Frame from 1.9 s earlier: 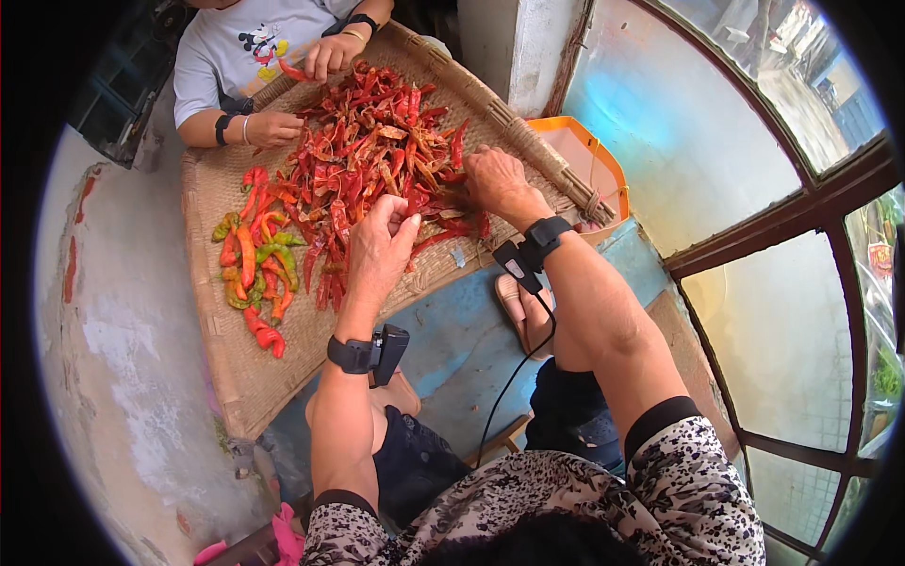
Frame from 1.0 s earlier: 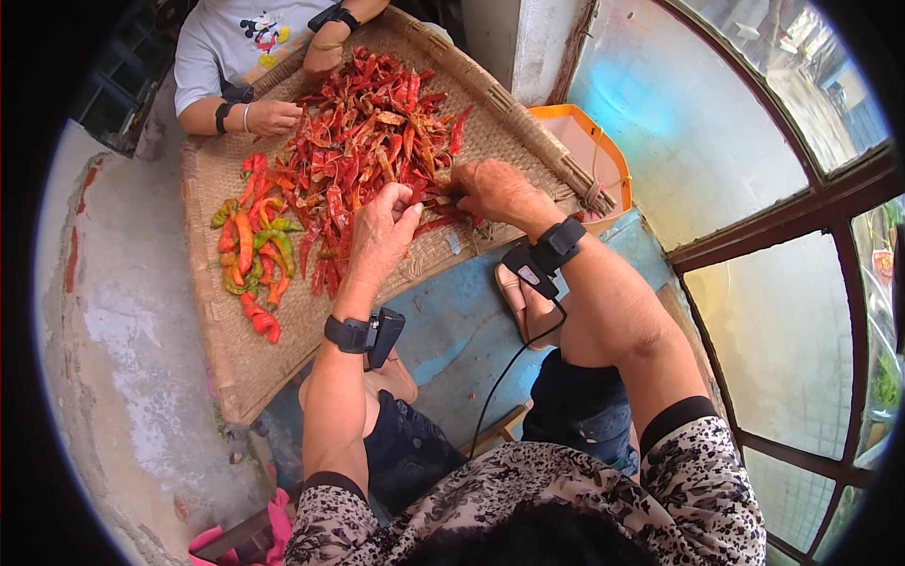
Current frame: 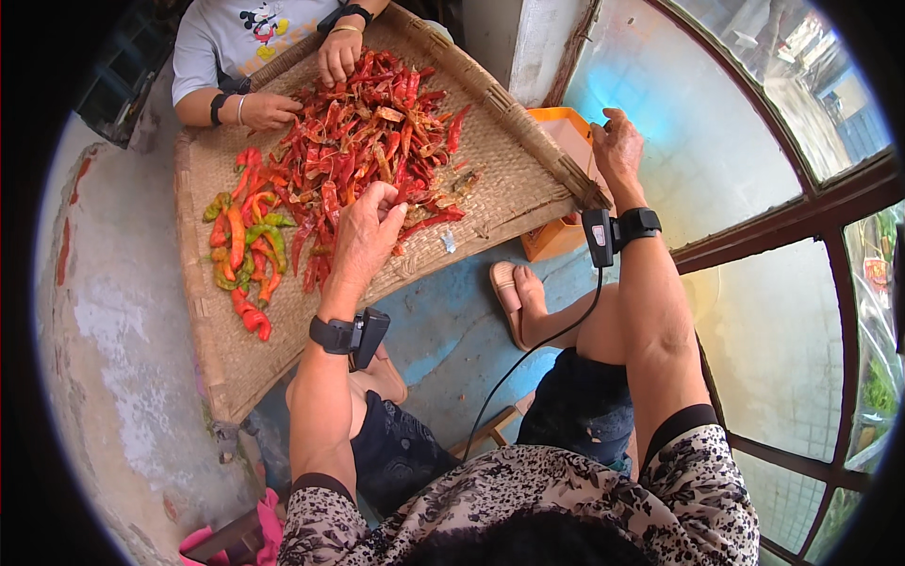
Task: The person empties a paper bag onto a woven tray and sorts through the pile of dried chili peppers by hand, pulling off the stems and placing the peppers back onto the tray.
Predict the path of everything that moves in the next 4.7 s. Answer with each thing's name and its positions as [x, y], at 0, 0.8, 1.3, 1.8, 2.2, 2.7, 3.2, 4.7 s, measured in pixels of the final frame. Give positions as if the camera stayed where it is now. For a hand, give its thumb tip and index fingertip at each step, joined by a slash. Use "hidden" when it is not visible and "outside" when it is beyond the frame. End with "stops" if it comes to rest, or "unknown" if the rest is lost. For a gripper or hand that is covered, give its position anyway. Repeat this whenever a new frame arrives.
bunch of brownish dried chilies: [462, 183] [449, 190] [477, 188] [468, 201] [555, 113] hidden hidden hidden
left hand: [403, 201]/[397, 198] [392, 208]/[383, 203] [394, 209]/[386, 206] [417, 201]/[409, 194] [417, 194]/[408, 190] [462, 175]/[454, 162] [433, 138]/[427, 120] [429, 207]/[435, 183]
right hand: [595, 124]/[603, 111] [468, 179]/[461, 177] [490, 188]/[481, 179] [484, 182]/[475, 170] [562, 122]/[569, 114] [500, 102]/[502, 105] [556, 118]/[561, 111] [559, 91]/[539, 96]

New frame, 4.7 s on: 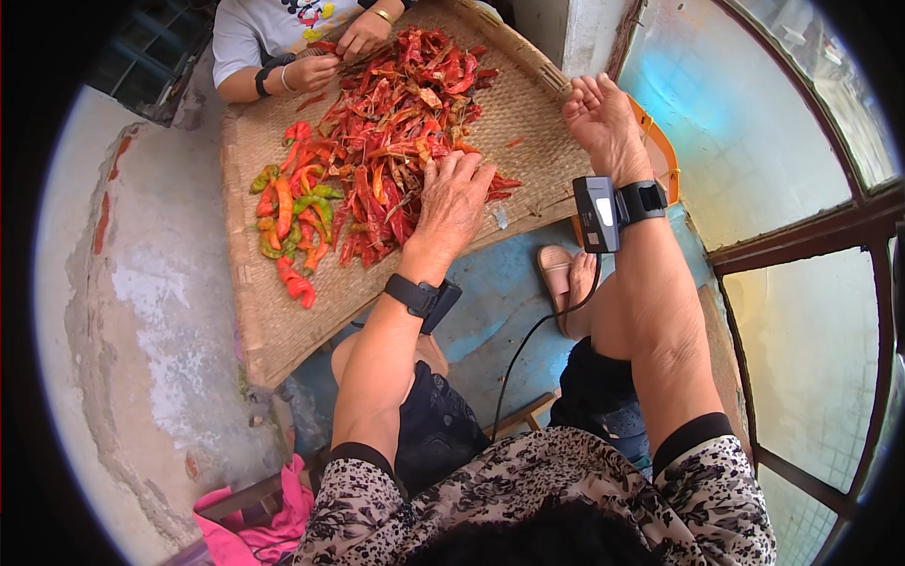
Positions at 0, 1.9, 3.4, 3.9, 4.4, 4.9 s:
left hand: [480, 184]/[487, 160] [415, 162]/[412, 149] [413, 166]/[413, 150] [427, 158]/[426, 142] [462, 150]/[447, 118] [460, 152]/[457, 123]
right hand: [613, 73]/[592, 77] [477, 158]/[467, 149] [622, 67]/[602, 68] [439, 162]/[446, 145] [618, 86]/[626, 79] [544, 113]/[549, 114]

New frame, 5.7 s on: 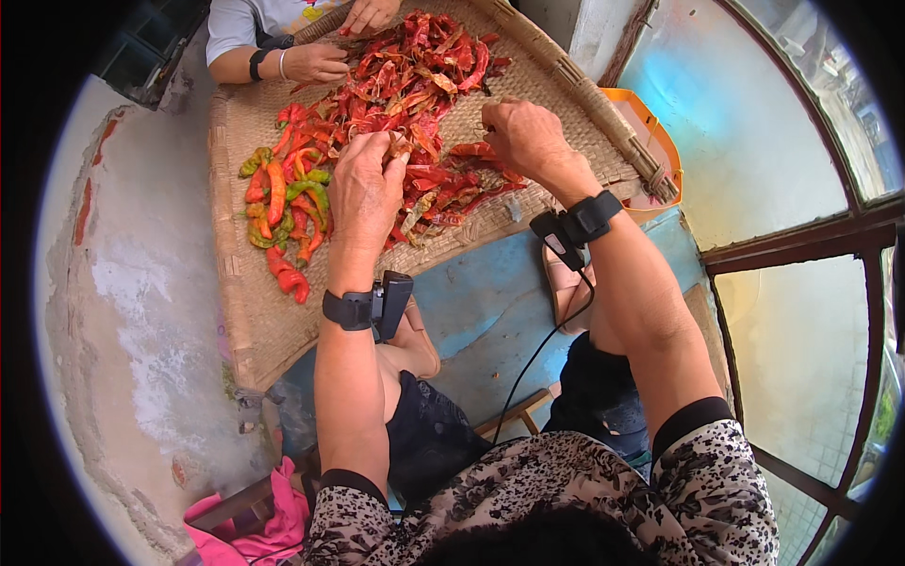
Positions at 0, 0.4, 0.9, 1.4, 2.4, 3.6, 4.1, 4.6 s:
bunch of dried red chilies: [488, 146] [546, 101] [615, 86] hidden hidden hidden hidden hidden
handful of pale dried chilies: [399, 144] [429, 136] [421, 132] [413, 129] [383, 135] [379, 147] [394, 145] [377, 152]
left hand: [400, 152]/[394, 136] [427, 145]/[421, 131] [473, 156]/[484, 132] [433, 126]/[423, 118] [406, 130]/[398, 130] [396, 133]/[397, 138] [406, 134]/[412, 142] [396, 136]/[403, 146]
right hand: [489, 131]/[499, 123] [548, 62]/[541, 79] [631, 83]/[633, 81] [509, 147]/[503, 136] [566, 94]/[565, 89] [615, 91]/[621, 81] [468, 162]/[463, 155] [491, 122]/[490, 119]

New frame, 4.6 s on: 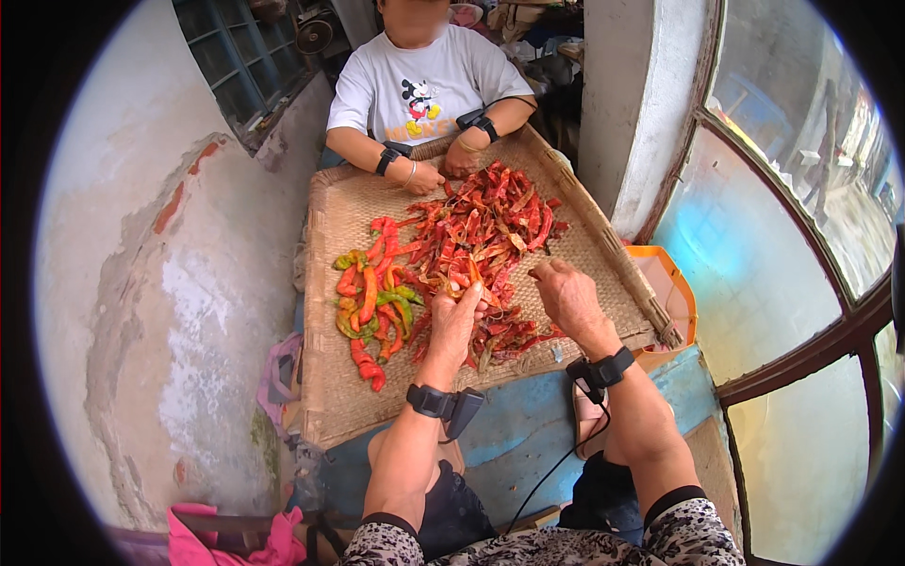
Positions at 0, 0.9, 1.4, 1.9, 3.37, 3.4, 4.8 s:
handful of pale dried chilies: [460, 287] [468, 283] [439, 289] [453, 282] [449, 284] [447, 285] [476, 278]
left hand: [477, 279]/[480, 287] [493, 277]/[492, 280] [458, 274]/[459, 276] [474, 271]/[479, 275] [454, 267]/[467, 270] [457, 268]/[466, 270] [475, 283]/[473, 270]
right hand: [548, 279]/[548, 276] [500, 301]/[503, 293] [528, 299]/[529, 291] [632, 237]/[620, 242] [612, 244]/[605, 250] [626, 240]/[617, 245] [555, 322]/[556, 316]

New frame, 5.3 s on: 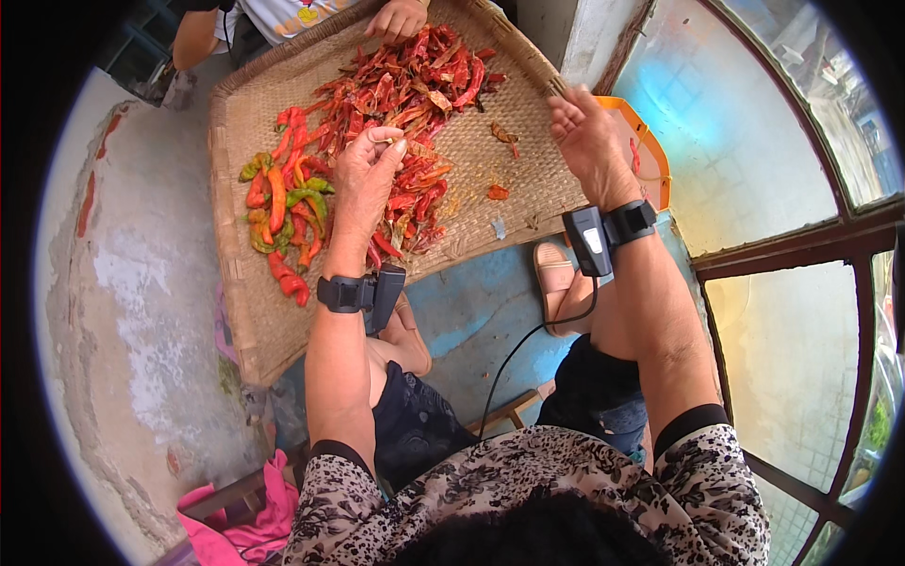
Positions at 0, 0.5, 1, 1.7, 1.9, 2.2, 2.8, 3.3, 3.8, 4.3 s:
dried orange-red chili: hidden hidden hidden hidden [431, 136] [448, 137] [488, 128] hidden hidden hidden
left hand: [397, 138]/[398, 134] [415, 167]/[407, 142] [411, 183]/[407, 162] [403, 158]/[390, 147] [418, 159]/[406, 148] [424, 170]/[416, 160] [393, 154]/[385, 138] [442, 151]/[431, 132] [353, 200]/[336, 187] [365, 177]/[352, 152]
right hand: [569, 83]/[552, 99] [529, 94]/[517, 102] [502, 130]/[510, 124] [600, 81]/[587, 85] [500, 99]/[494, 107] [437, 146]/[437, 130] [510, 114]/[497, 83] [442, 173]/[454, 160] [596, 80]/[582, 89] [446, 171]/[442, 160]

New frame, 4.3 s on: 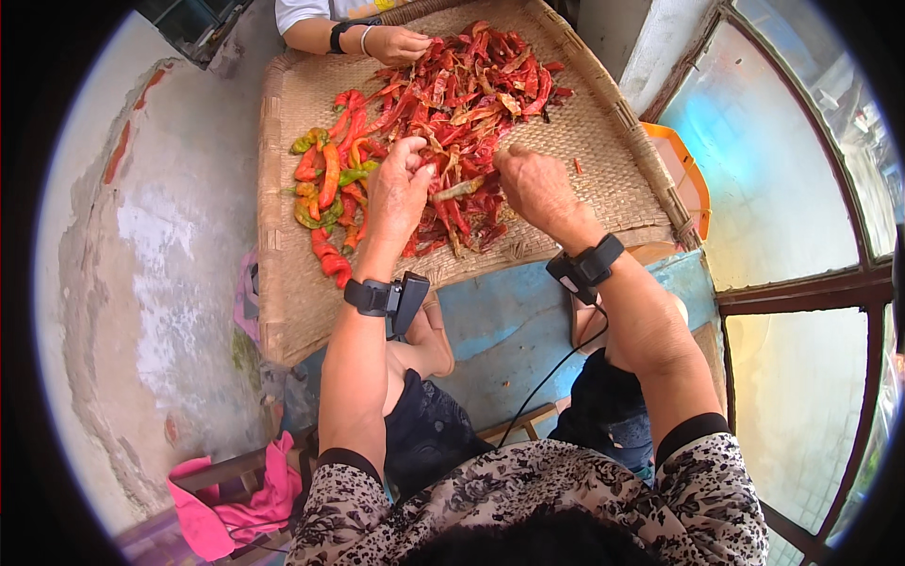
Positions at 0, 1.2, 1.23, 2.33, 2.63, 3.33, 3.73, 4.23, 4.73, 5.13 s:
dried orange chili: hidden hidden hidden [523, 134] [662, 116] hidden hidden hidden hidden hidden
dried red chili: hidden hidden hidden hidden hidden [536, 132] [687, 181] hidden hidden hidden
dried red chili: hidden hidden hidden hidden hidden hidden [516, 168] [593, 127] hidden hidden
left hand: [431, 166]/[421, 139] [475, 129]/[469, 122] [476, 125]/[471, 120] [491, 149]/[488, 128] [493, 177]/[486, 167] [510, 139]/[504, 143] [514, 181]/[501, 176] [510, 148]/[504, 128] [482, 155]/[474, 132] [512, 201]/[528, 175]
right hand: [510, 174]/[507, 163] [484, 155]/[494, 153] [481, 152]/[495, 158] [539, 131]/[540, 141] [661, 119]/[642, 119] [519, 152]/[521, 162] [654, 118]/[643, 120] [594, 116]/[587, 128] [630, 104]/[613, 109] [548, 172]/[546, 146]

